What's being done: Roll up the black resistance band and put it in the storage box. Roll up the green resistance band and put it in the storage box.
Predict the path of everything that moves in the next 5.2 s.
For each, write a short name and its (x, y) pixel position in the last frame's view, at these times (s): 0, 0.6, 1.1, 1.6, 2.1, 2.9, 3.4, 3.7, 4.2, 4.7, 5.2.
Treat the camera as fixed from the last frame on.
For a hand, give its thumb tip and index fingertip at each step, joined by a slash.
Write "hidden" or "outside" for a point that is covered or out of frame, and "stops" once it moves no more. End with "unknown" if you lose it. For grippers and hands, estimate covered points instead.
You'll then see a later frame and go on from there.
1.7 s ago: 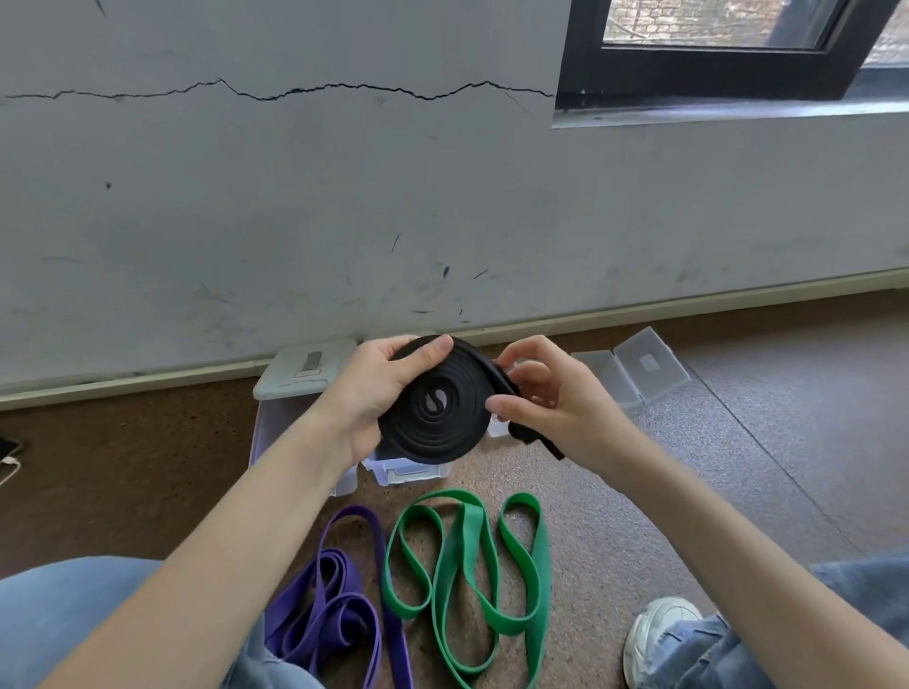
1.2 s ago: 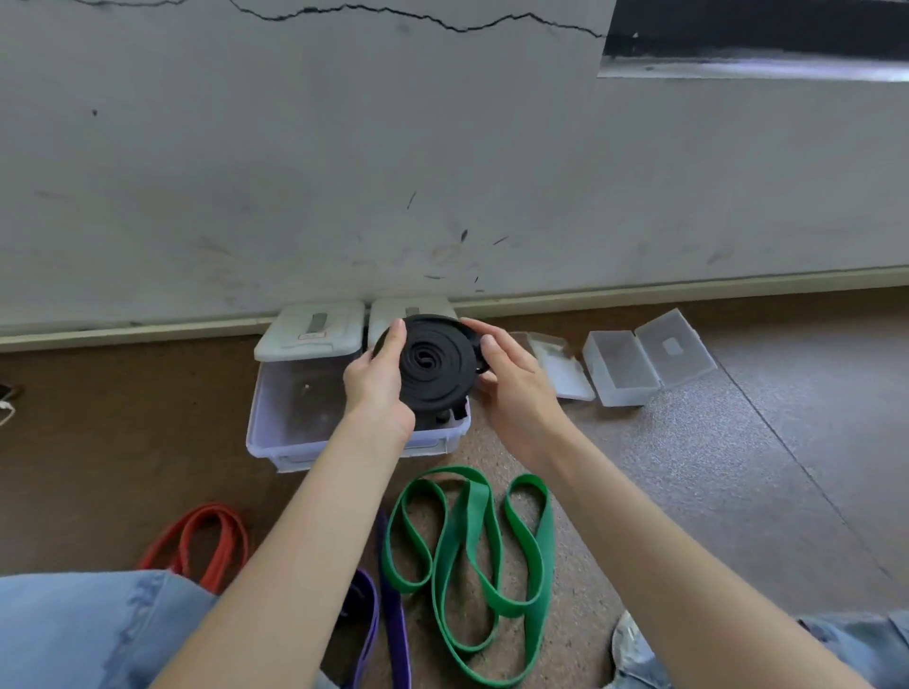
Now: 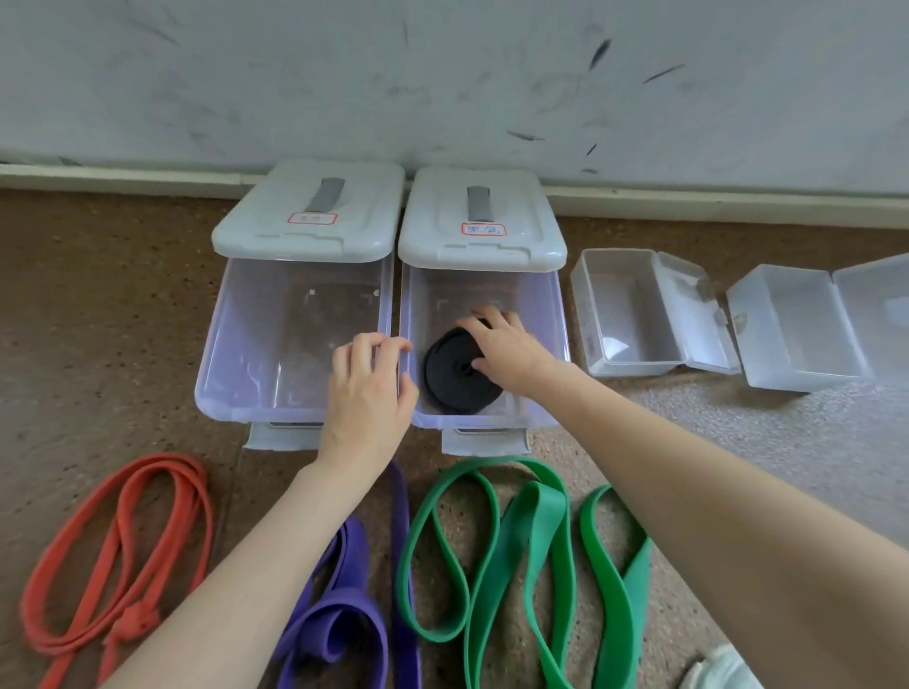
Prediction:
black resistance band: (462, 371) (475, 386) stops
green resistance band: (525, 565) (525, 565) (528, 563) (551, 636) outside outside outside outside outside outside outside
left hand: (399, 380)/(401, 352) (407, 427)/(420, 399) (420, 582)/(415, 558) (536, 639)/(527, 540) unknown
right hand: (473, 359)/(459, 316) (523, 356)/(511, 329) (448, 665)/(446, 581) (523, 556)/(523, 542) unknown

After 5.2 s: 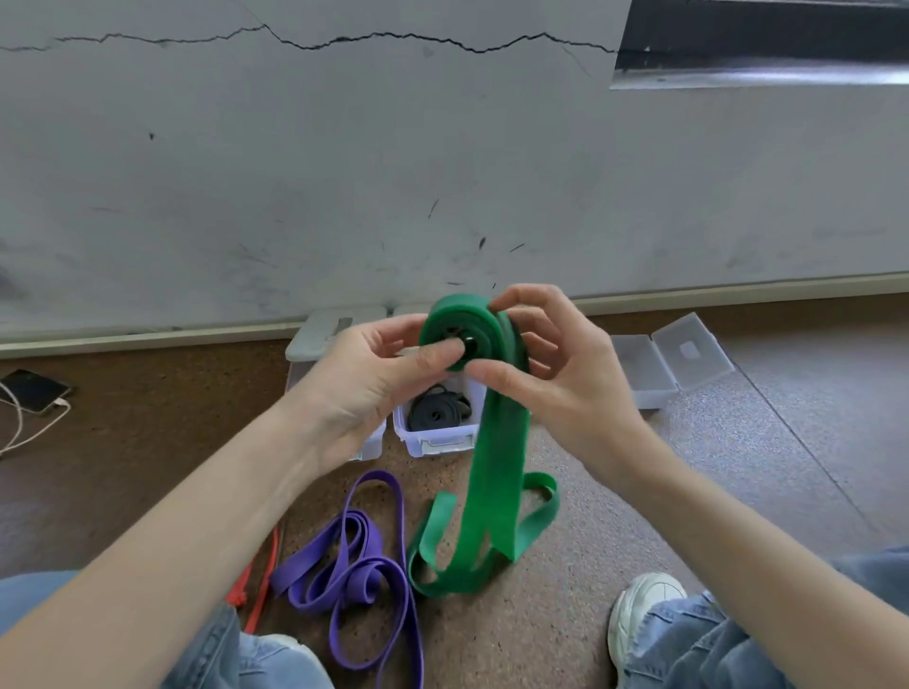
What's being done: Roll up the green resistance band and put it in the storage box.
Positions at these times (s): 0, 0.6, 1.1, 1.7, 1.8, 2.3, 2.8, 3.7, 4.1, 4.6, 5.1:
green resistance band: (486, 384) (482, 355) (459, 304) (481, 337) (464, 277) (484, 369) (481, 318) (483, 297) (494, 369) (496, 344) (485, 326)
left hand: (465, 354)/(478, 324) (473, 355)/(471, 319) (429, 291)/(445, 271) (478, 343)/(475, 302) (441, 276)/(451, 245) (505, 367)/(512, 318) (474, 322)/(472, 264) (455, 307)/(457, 273) (492, 391)/(503, 333) (486, 350)/(488, 305) (448, 327)/(457, 287)
right hand: (463, 370)/(487, 312) (484, 340)/(507, 312) (470, 353)/(503, 315) (481, 344)/(479, 287) (494, 321)/(520, 255) (501, 371)/(490, 328) (515, 334)/(520, 289) (526, 343)/(547, 291) (508, 360)/(494, 318) (522, 334)/(536, 298) (521, 350)/(548, 280)

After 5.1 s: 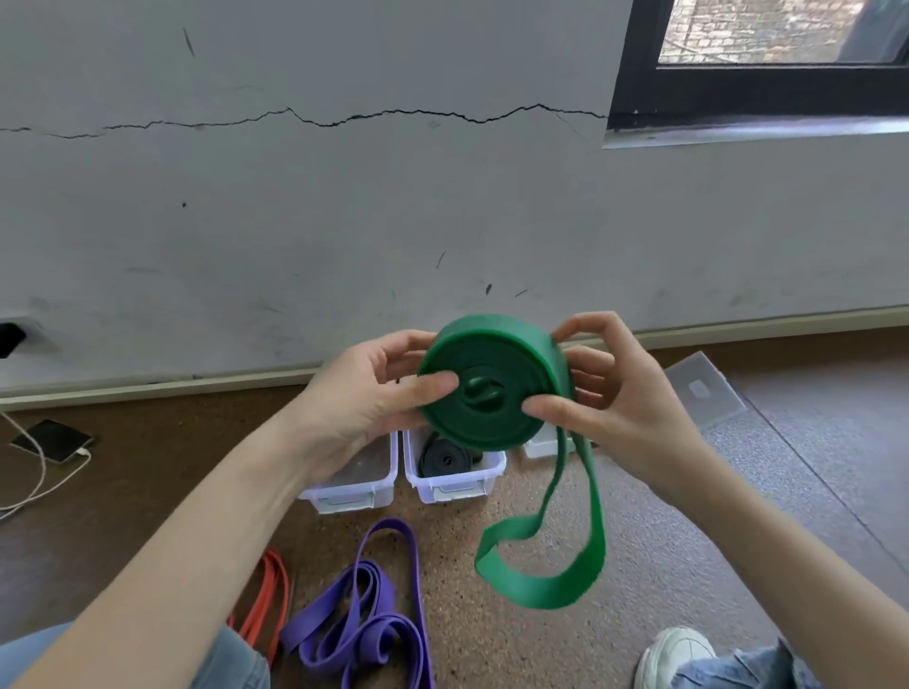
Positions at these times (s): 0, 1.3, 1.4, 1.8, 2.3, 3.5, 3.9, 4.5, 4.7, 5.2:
green resistance band: (491, 385) (505, 432) (511, 486) (463, 409) (501, 418) (592, 392) (538, 405) (536, 417) (539, 419) (543, 421)
left hand: (456, 387)/(465, 347) (486, 425)/(480, 376) (507, 450)/(507, 396) (446, 367)/(460, 369) (484, 396)/(497, 407) (538, 423)/(536, 409) (525, 432)/(529, 420) (518, 436)/(526, 423) (518, 439)/(532, 417) (518, 443)/(525, 426)
right hand: (525, 409)/(548, 342) (527, 389)/(503, 359) (511, 429)/(477, 398) (505, 419)/(498, 356) (556, 385)/(531, 371) (580, 397)/(593, 402) (528, 413)/(552, 403) (531, 438)/(554, 405) (533, 431)/(557, 412) (542, 426)/(555, 419)

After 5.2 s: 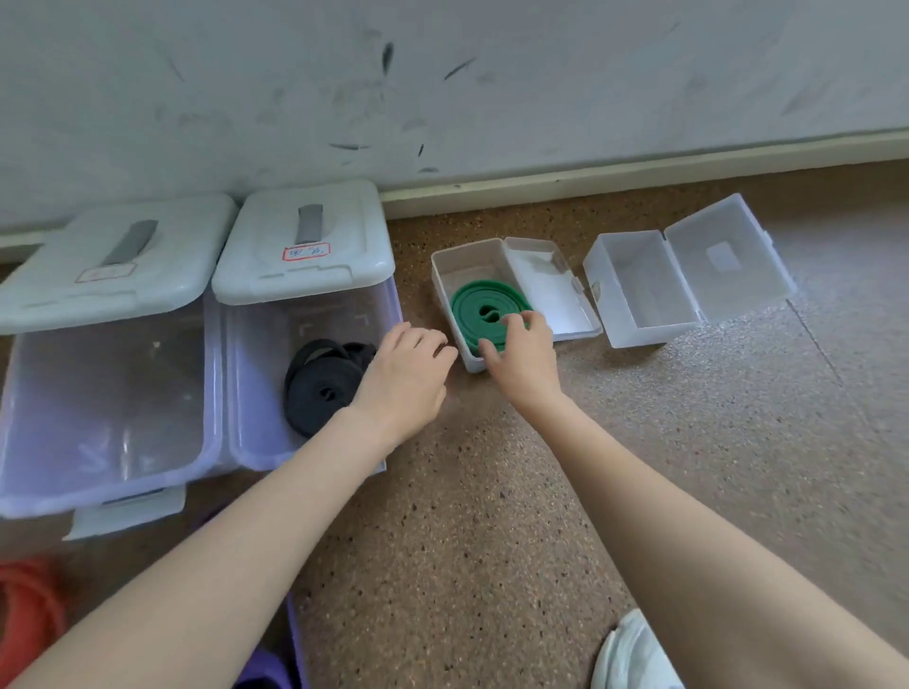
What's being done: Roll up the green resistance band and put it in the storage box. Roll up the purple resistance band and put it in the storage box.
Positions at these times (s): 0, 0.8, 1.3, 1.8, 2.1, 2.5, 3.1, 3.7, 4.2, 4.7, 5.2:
purple resistance band: (277, 661) (270, 642) outside hidden outside outside hidden hidden outside hidden outside
left hand: (441, 374)/(456, 340) outside/(153, 644) outside unknown
right hand: (484, 336)/(504, 318) (291, 676)/(305, 664) unknown

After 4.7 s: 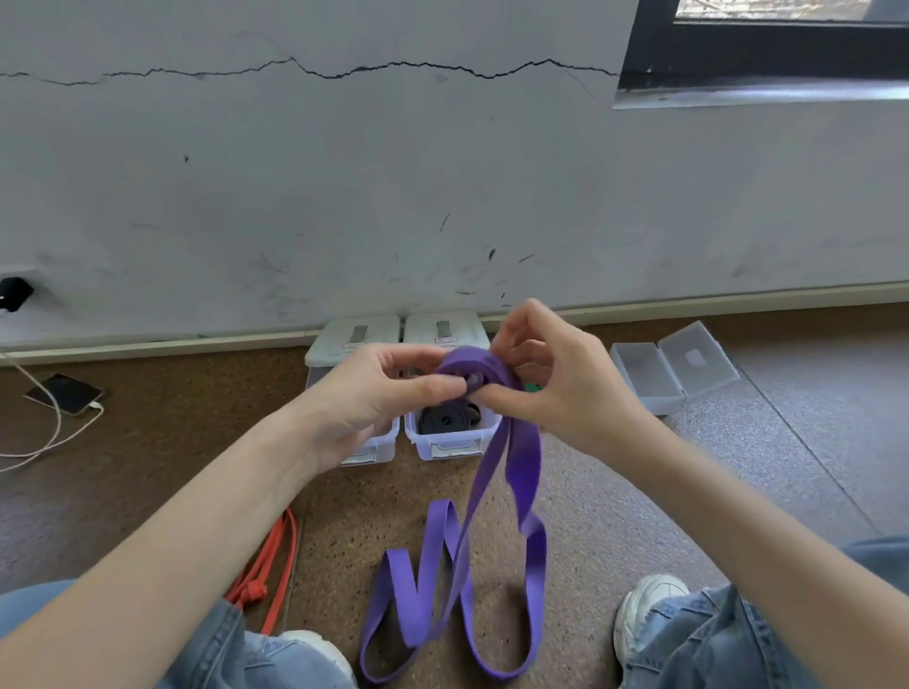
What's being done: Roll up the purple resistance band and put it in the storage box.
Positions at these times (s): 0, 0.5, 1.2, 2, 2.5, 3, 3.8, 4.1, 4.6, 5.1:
purple resistance band: (500, 448) (497, 455) (490, 397) (491, 341) (488, 345) (493, 392) (486, 345) (476, 317) (458, 282) (454, 367)
left hand: (476, 405)/(480, 369) (472, 444)/(478, 409) (450, 341)/(464, 324) (459, 336)/(465, 298) (453, 338)/(473, 309) (479, 408)/(489, 345) (470, 363)/(474, 311) (451, 335)/(461, 294) (428, 299)/(435, 266) (464, 372)/(472, 329)
right hand: (466, 395)/(495, 355) (475, 418)/(444, 396) (469, 383)/(462, 313) (482, 324)/(492, 279) (478, 347)/(515, 299) (477, 379)/(459, 349) (493, 347)/(483, 275) (500, 326)/(510, 288) (482, 325)/(506, 288) (475, 377)/(481, 324)

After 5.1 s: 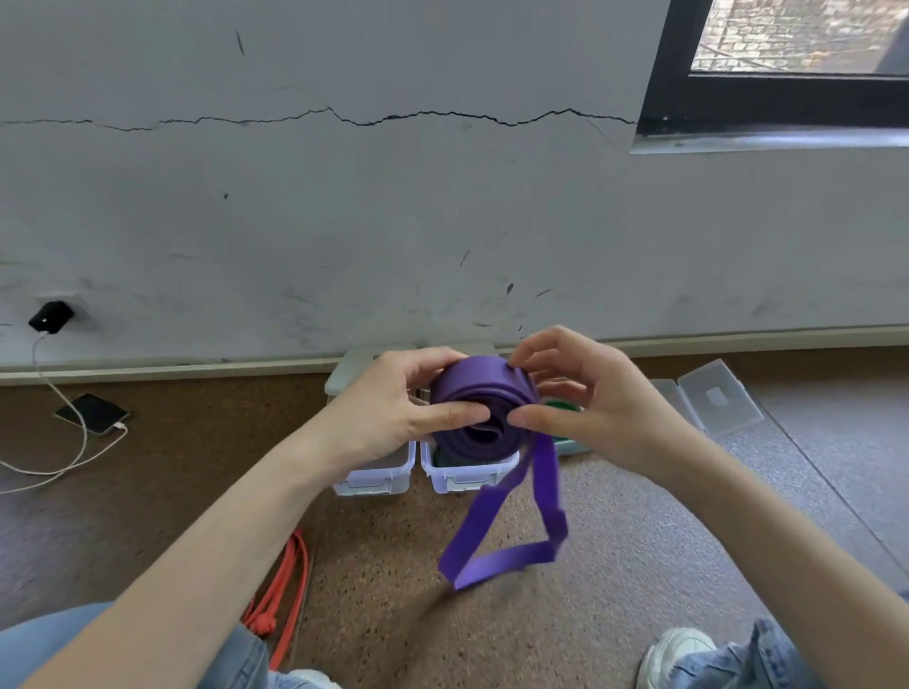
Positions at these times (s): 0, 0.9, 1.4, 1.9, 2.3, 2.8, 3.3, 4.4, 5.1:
purple resistance band: (481, 409) (504, 441) (502, 369) (495, 376) (484, 373) (480, 404) (475, 401) (410, 371) (405, 373)
left hand: (492, 414)/(500, 371) (488, 452)/(498, 411) (478, 401)/(485, 348) (484, 393)/(487, 350) (467, 365)/(480, 338) (489, 367)/(493, 317) (468, 363)/(456, 335) (412, 332)/(417, 296) (403, 335)/(406, 302)
right hand: (502, 419)/(509, 368) (501, 442)/(491, 398) (535, 385)/(546, 334) (532, 385)/(544, 341) (532, 403)/(549, 352) (514, 413)/(526, 348) (504, 406)/(510, 353) (541, 413)/(512, 397) (518, 448)/(543, 439)

